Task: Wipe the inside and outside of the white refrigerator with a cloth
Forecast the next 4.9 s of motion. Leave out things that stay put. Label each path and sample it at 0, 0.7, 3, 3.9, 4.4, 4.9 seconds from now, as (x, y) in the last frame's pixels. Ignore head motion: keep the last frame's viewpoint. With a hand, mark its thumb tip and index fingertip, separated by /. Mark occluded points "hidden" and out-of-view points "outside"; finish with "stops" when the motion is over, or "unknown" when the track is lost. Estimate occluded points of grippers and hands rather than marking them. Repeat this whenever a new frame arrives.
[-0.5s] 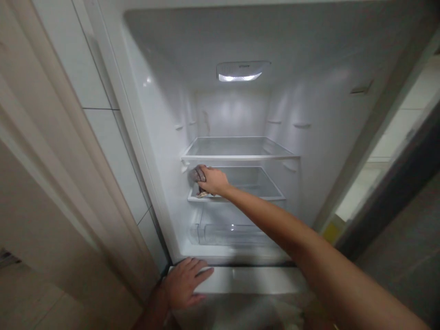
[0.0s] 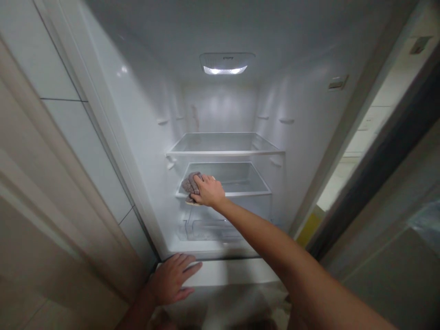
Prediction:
gray-brown patterned cloth: (192, 185) (232, 164) (238, 161) (199, 164) (214, 163) (228, 163)
left hand: (190, 287)/(201, 266) (193, 291)/(201, 265) (193, 296)/(202, 266) (193, 297)/(200, 266) (193, 291)/(201, 265) (193, 295)/(201, 267)
right hand: (190, 194)/(194, 181) (234, 163)/(237, 162) (237, 163)/(237, 160) (199, 164)/(200, 161) unknown

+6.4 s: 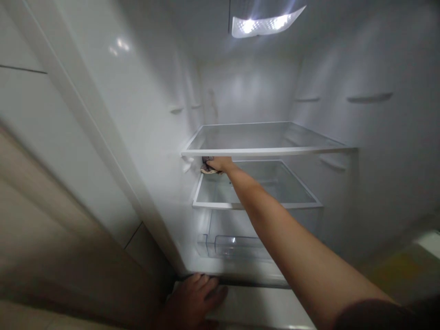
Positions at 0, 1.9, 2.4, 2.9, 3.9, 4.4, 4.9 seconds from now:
gray-brown patterned cloth: (207, 165) (236, 170) (236, 166) (245, 182) (245, 176) stops
left hand: outside/(226, 290) (213, 311)/(227, 289) (216, 319)/(227, 290) (213, 307)/(227, 293) stops
right hand: (207, 161)/(209, 162) (234, 170)/(238, 163) (236, 169)/(238, 162) (243, 186)/(246, 175) (244, 180)/(247, 170) stops

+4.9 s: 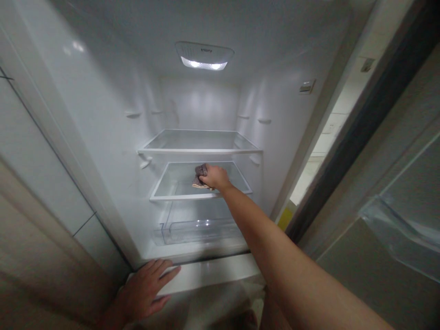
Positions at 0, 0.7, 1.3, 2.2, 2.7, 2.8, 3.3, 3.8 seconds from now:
gray-brown patterned cloth: (201, 175) (201, 171) (201, 167) (199, 164) (195, 162) (194, 162) (185, 163) (173, 161)
left hand: (166, 288)/(181, 268) (168, 290)/(181, 269) (166, 292)/(180, 269) (168, 295)/(180, 269) (171, 301)/(180, 268) (172, 301)/(181, 268) (173, 304)/(180, 268) (174, 304)/(181, 270)
right hand: (200, 177)/(204, 171) (200, 173)/(204, 167) (199, 168)/(204, 162) (198, 163)/(203, 160) (196, 160)/(200, 161) (195, 160)/(199, 161) (186, 160)/(189, 158) (175, 159)/(178, 156)

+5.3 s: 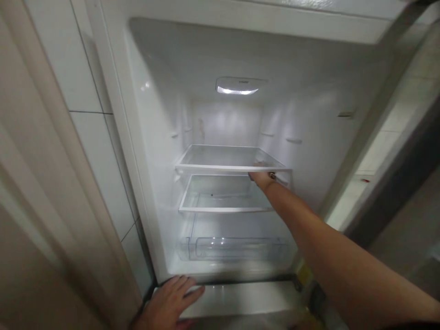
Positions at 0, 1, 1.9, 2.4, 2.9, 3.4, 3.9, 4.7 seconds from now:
gray-brown patterned cloth: hidden (235, 198) (190, 181) (191, 177) (195, 197) (246, 184) (243, 170) (191, 188)

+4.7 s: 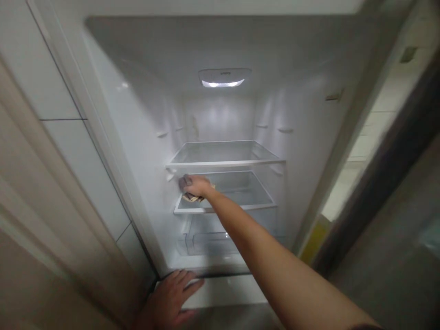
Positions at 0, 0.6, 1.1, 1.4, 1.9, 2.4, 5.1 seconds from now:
gray-brown patterned cloth: (187, 186) (223, 181) (236, 164) (224, 156) (191, 160) (173, 194) outside
left hand: (194, 309)/(204, 281) (193, 303)/(204, 282) (195, 296)/(203, 283) (200, 294)/(196, 287) (200, 294)/(206, 284) (192, 308)/(205, 281) (218, 314)/(211, 288)
right hand: (183, 189)/(185, 182) (221, 183)/(222, 177) (232, 163)/(237, 160) (220, 156)/(228, 152) (189, 160)/(187, 151) (179, 202)/(171, 191) outside

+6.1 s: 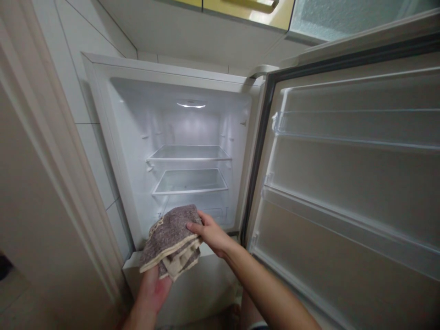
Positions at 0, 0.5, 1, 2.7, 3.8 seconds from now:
gray-brown patterned cloth: (173, 240) (172, 240) (180, 248) (154, 133) (152, 133)
right hand: (184, 225)/(183, 216) (191, 238)/(189, 223) (195, 234)/(196, 228) (199, 246)/(197, 246) (199, 246)/(198, 246)

